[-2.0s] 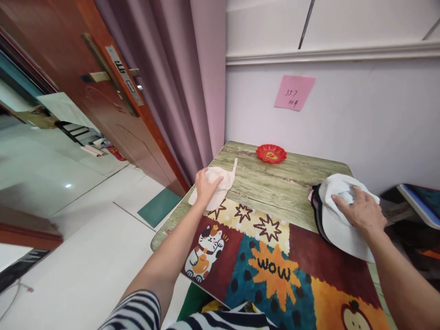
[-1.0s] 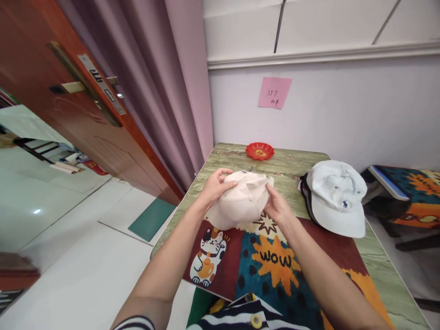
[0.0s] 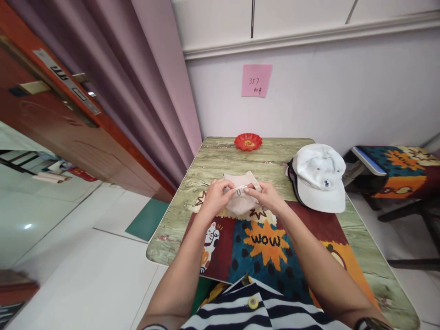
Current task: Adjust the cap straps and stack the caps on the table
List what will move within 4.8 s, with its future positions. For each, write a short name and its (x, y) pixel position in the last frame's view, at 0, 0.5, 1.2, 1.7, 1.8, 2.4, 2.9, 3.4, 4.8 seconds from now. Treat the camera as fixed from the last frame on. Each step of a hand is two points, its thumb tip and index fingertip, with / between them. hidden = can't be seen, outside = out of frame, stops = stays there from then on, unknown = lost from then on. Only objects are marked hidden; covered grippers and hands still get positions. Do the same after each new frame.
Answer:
left hand: (234, 190)/(235, 193) (241, 193)/(244, 189) (241, 190)/(239, 186) (244, 191)/(242, 186) (244, 191)/(242, 186) (242, 193)/(242, 189) (243, 197)/(244, 192) (242, 197)/(244, 192) (235, 206)/(235, 196)
right hand: (245, 190)/(246, 191) (238, 190)/(242, 194) (249, 184)/(249, 189) (246, 187)/(250, 197) (247, 188)/(249, 197) (247, 190)/(248, 193) (247, 193)/(248, 196) (245, 194)/(247, 197) (267, 205)/(260, 195)

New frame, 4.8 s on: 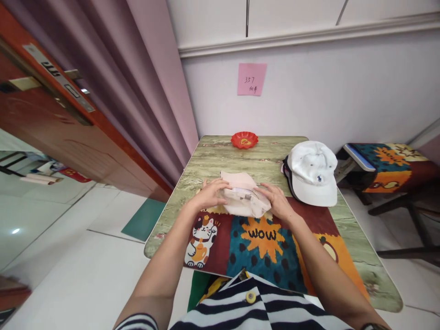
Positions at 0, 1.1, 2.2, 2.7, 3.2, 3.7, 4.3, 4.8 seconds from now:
beige baseball cap: (243, 194) (240, 203) (315, 169) (312, 166) (311, 168) (310, 172) (317, 175) (317, 175)
left hand: (232, 202)/(232, 193) (211, 180)/(223, 175) (240, 208)/(241, 206) (239, 208)/(240, 206) (239, 209)/(241, 208) (239, 211)/(242, 211) (240, 209)/(242, 206) (252, 191)/(251, 160)
right hand: (263, 201)/(256, 191) (265, 208)/(256, 205) (329, 179)/(347, 179) (299, 167)/(332, 153) (296, 171)/(326, 157) (296, 172)/(324, 159) (289, 187)/(298, 170) (287, 190)/(295, 158)

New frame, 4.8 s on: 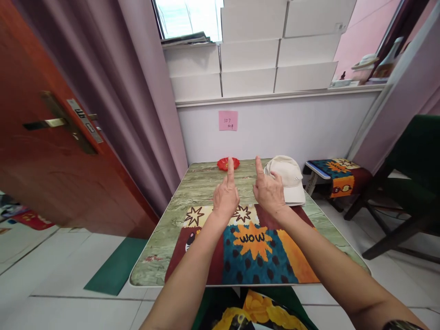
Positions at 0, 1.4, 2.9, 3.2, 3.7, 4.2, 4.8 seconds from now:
beige baseball cap: (286, 178) (283, 175) (236, 208) (234, 208) (233, 209) stops
left hand: (235, 188)/(232, 164) (227, 219)/(225, 212) (228, 207)/(228, 204) (228, 211)/(228, 203) (234, 212)/(237, 207) (230, 214)/(231, 213) (227, 214)/(226, 216)
right hand: (261, 184)/(258, 158) (289, 196)/(288, 199) (248, 197)/(247, 194) (245, 196)/(244, 190) (241, 203)/(238, 209) (236, 209)/(234, 215) (252, 201)/(250, 205)

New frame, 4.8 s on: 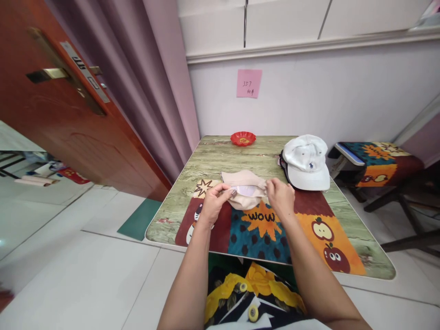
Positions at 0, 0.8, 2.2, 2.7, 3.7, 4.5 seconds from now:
beige baseball cap: (245, 189) (259, 190) (194, 180) stops
white cap with small blue logo: hidden hidden hidden hidden (307, 155) (261, 173)
left hand: (236, 190)/(235, 193) (238, 183)/(235, 182) (180, 190)/(179, 188) (199, 194)/(177, 189) (221, 201)/(221, 199) (234, 166)/(232, 162)
right hand: (266, 180)/(263, 184) (268, 193)/(267, 185) (271, 190)/(270, 188) (276, 180)/(275, 182) (317, 138)/(319, 139) (286, 165)/(286, 164)

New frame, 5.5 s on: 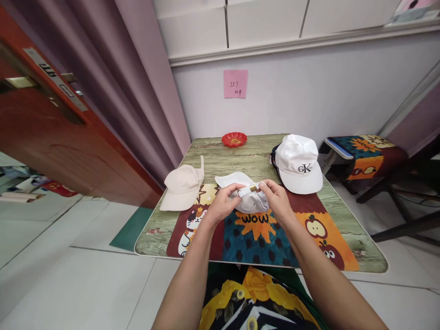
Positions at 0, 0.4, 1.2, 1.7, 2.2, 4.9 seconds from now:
white cap with small blue logo: (244, 192) (241, 192) (242, 193) (240, 198) (240, 198) (168, 181)
left hand: (242, 199)/(248, 191) (246, 195)/(248, 197) (244, 201)/(246, 204) (222, 208)/(230, 204) (216, 186)/(220, 184) (181, 196)/(170, 175)
right hand: (259, 184)/(259, 191) (254, 189)/(255, 195) (269, 183)/(269, 184) (259, 208)/(253, 190) (273, 173)/(270, 171) (254, 195)/(250, 193)

